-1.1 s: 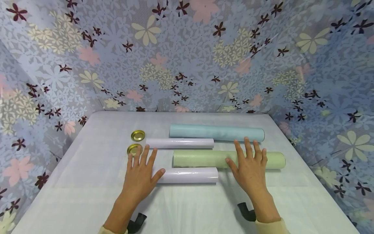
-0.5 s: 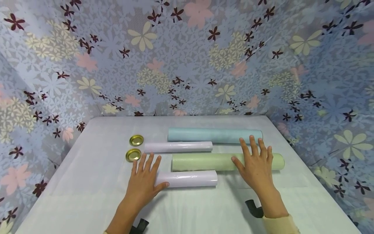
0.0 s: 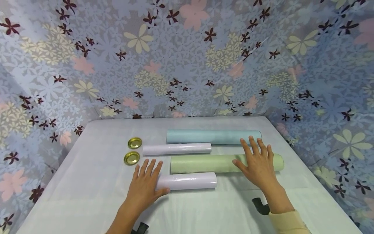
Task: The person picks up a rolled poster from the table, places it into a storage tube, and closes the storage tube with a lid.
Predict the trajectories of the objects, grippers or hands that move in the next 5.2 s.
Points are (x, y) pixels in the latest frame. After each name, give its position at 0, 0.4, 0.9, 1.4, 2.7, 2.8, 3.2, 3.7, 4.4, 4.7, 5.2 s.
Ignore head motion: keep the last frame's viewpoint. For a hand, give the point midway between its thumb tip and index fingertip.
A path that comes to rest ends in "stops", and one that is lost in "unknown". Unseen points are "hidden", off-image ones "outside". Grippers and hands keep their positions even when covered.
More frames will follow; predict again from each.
white rolled poster: (174, 181) (174, 181) (174, 181) (174, 181) (174, 182) (174, 182) (174, 182) (174, 182) (172, 181) (171, 180) (165, 177)
light green storage tube: (227, 163) (227, 163) (227, 163) (227, 163) (227, 163) (227, 163) (227, 163) (227, 163) (229, 162) (232, 159) (234, 155)
right hand: (242, 150) (243, 152) (241, 155) (239, 159) (237, 163) (237, 163) (237, 163) (237, 164) (240, 162) (242, 160) (244, 155)

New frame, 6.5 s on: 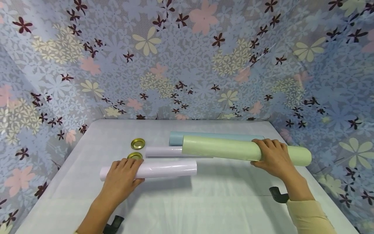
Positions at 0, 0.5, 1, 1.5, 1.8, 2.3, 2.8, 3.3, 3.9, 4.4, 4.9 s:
white rolled poster: (149, 170) (142, 169) (135, 166) (130, 162) (127, 161) (125, 157) (125, 154) (127, 154) (132, 153) (135, 153) (139, 153)
left hand: (149, 170) (142, 169) (135, 166) (131, 163) (128, 161) (126, 158) (127, 155) (129, 154) (132, 154) (135, 154) (138, 154)

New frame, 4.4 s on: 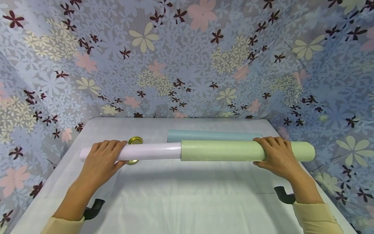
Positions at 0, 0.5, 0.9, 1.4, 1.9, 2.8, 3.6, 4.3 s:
white rolled poster: (133, 152) (136, 152) (140, 152) (144, 151) (148, 150) (152, 150) (157, 150) (159, 151)
light green storage tube: (248, 151) (246, 151) (244, 151) (242, 151) (240, 151) (235, 149) (231, 149) (229, 149)
left hand: (132, 153) (135, 153) (139, 153) (143, 151) (147, 151) (153, 150) (160, 150) (165, 150)
right hand: (258, 152) (256, 152) (255, 151) (254, 151) (251, 151) (246, 151) (243, 150) (242, 150)

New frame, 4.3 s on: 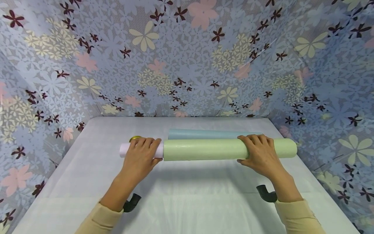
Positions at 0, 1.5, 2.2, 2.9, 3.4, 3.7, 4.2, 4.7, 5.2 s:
white rolled poster: (160, 150) (153, 152) (149, 151) (149, 152) (149, 152) (149, 152) (153, 153) (158, 153) (161, 153)
left hand: (166, 149) (154, 152) (140, 153) (134, 153) (134, 153) (136, 154) (144, 154) (153, 154) (162, 154)

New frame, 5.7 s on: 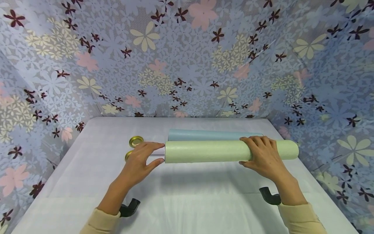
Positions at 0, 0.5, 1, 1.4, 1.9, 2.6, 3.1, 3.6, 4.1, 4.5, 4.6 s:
gold metal lid: (129, 156) (129, 156) (129, 156) (129, 156) (129, 156) (129, 156) (129, 156) (129, 156) (135, 154) stops
left hand: (169, 153) (171, 153) (164, 154) (151, 151) (145, 151) (144, 152) (143, 153) stops

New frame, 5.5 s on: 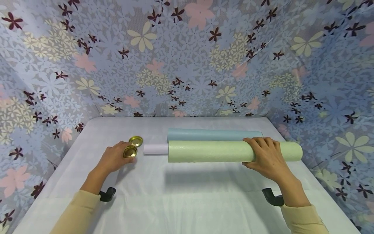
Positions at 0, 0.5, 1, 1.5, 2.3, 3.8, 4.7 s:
gold metal lid: (130, 152) (129, 151) (129, 150) (133, 147) (149, 149) (164, 150) (164, 151)
left hand: (139, 151) (138, 149) (139, 148) (142, 147) (157, 148) (169, 149) (171, 150)

